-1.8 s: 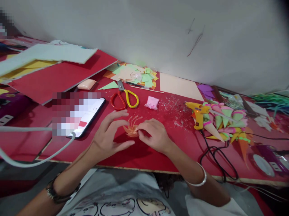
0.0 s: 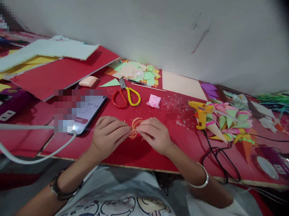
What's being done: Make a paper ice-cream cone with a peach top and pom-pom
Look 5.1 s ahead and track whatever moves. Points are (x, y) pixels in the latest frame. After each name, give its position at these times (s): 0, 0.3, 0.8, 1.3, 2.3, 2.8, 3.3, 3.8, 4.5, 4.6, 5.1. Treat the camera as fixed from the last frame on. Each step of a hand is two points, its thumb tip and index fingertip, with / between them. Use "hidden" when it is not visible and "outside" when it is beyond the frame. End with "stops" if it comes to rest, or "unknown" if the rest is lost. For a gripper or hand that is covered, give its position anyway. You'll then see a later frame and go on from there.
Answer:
peach paper swirl top: (135, 128) (136, 127) (135, 127) (134, 132) (134, 135) (133, 137) (133, 137) (133, 137) (133, 130) stops
left hand: (128, 131)/(131, 131) (125, 131)/(129, 129) (120, 123)/(124, 114) (131, 131)/(130, 131) (130, 133)/(132, 133) (130, 135)/(132, 135) (130, 134)/(132, 134) (130, 135)/(132, 135) (136, 144)/(135, 118) (136, 143)/(137, 118) (134, 142)/(135, 116)
right hand: (139, 132)/(135, 133) (141, 129)/(138, 129) (141, 127)/(138, 127) (137, 132)/(135, 132) (140, 130)/(137, 129) (136, 133)/(135, 134) (135, 133)/(136, 136) (136, 134)/(135, 136) (139, 132)/(136, 134) (139, 132)/(137, 133) (140, 131)/(137, 131)

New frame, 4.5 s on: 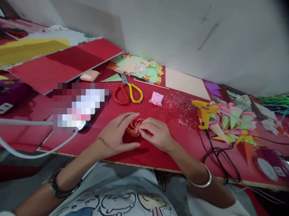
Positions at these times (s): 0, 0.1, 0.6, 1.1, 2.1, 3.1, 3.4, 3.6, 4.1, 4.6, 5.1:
peach paper swirl top: (135, 128) (136, 128) (135, 129) (135, 120) (136, 120) (139, 119) (140, 118) (140, 118) stops
left hand: (138, 142)/(138, 115) (138, 140)/(139, 115) (136, 140)/(138, 113) (127, 126)/(129, 112) (123, 121)/(127, 116) (131, 128)/(133, 121) (131, 130)/(136, 119) (130, 127)/(137, 118) (133, 126)/(135, 124) (133, 126)/(136, 127) (133, 126)/(136, 127)
right hand: (141, 130)/(139, 131) (142, 130)/(139, 131) (143, 129)/(140, 129) (149, 123)/(147, 120) (139, 137)/(142, 128) (145, 127)/(141, 126) (146, 126)/(140, 125) (145, 127)/(141, 126) (142, 127)/(140, 127) stops

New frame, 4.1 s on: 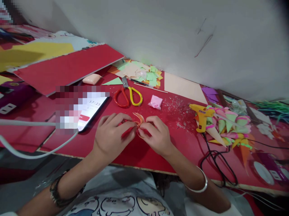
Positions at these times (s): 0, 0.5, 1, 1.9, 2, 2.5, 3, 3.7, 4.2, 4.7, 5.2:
peach paper swirl top: (139, 123) (139, 123) (139, 123) (139, 123) (139, 123) (134, 119) (136, 121) (133, 120) (134, 122) (132, 123) (136, 124)
left hand: (132, 128)/(134, 126) (133, 128)/(135, 129) (132, 128)/(135, 129) (131, 128)/(136, 128) (131, 129)/(137, 128) (126, 119)/(130, 118) (126, 121)/(131, 120) (136, 127)/(139, 120) (136, 128)/(139, 122) (133, 126)/(136, 120) (136, 129)/(139, 124)
right hand: (141, 129)/(140, 129) (141, 129)/(139, 129) (141, 128)/(140, 129) (142, 128)/(138, 128) (142, 128)/(137, 128) (142, 127)/(148, 110) (146, 122)/(147, 117) (142, 124)/(139, 122) (143, 122)/(140, 117) (141, 123)/(137, 122) (144, 119)/(141, 121)

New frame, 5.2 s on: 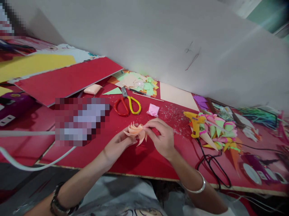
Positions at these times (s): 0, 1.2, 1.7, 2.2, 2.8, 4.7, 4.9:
peach paper swirl top: (137, 132) (152, 126) stops
light green paper cone: (114, 91) (114, 91) (117, 91) (122, 98) (135, 117) (135, 137) (135, 134)
left hand: (138, 137)/(140, 132) (121, 124)/(125, 115) (117, 96)/(114, 88) unknown
right hand: (146, 128)/(143, 129) (148, 112)/(147, 112) (154, 121)/(151, 124) (162, 128)/(156, 129) (145, 133)/(140, 116) (195, 128)/(190, 129) (214, 128)/(214, 131)

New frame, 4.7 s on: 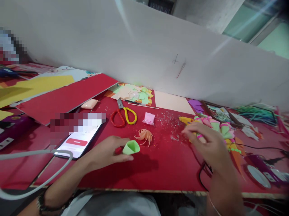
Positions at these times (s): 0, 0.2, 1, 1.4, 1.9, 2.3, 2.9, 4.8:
light green paper cone: (131, 148) (130, 145) (127, 135) (127, 135) (127, 142) (128, 142) (128, 138) (126, 139)
yellow hot glue gun: (187, 122) (187, 122) (199, 118) (175, 134) (160, 135) (161, 135) (168, 131) (162, 127)
right hand: (186, 134)/(182, 135) (207, 131)/(209, 134) (197, 128)/(198, 124) (164, 146)/(174, 148) (157, 148)/(163, 144) (164, 147)/(166, 145) (174, 140)/(173, 134) (158, 141)/(164, 130)

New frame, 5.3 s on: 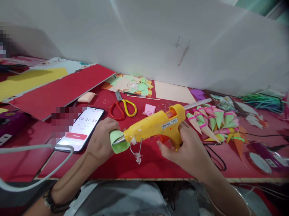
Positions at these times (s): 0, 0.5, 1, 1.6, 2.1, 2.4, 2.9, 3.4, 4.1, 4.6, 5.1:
light green paper cone: (118, 140) (116, 138) (115, 138) (119, 132) (124, 126) (122, 129) (124, 134) (124, 136) (121, 136) (107, 121) (126, 148)
yellow hot glue gun: (158, 124) (160, 127) (161, 125) (164, 123) (179, 110) (184, 108) (170, 123) (159, 128) (176, 119) (183, 113) (181, 109)
left hand: (120, 135)/(119, 136) (115, 131)/(112, 133) (116, 131)/(113, 134) (118, 132)/(117, 128) (124, 136)/(120, 131) (122, 137)/(118, 135) (120, 137)/(119, 137) (118, 139)/(118, 138) (117, 138)/(117, 137) (104, 125)/(105, 121) (117, 148)/(123, 144)
right hand: (162, 140)/(163, 131) (170, 139)/(166, 132) (171, 138)/(165, 126) (168, 136)/(168, 123) (174, 121)/(180, 115) (182, 116)/(185, 113) (164, 136)/(174, 134) (164, 136)/(163, 130) (171, 127)/(176, 126) (178, 122)/(182, 120) (181, 116)/(183, 113)

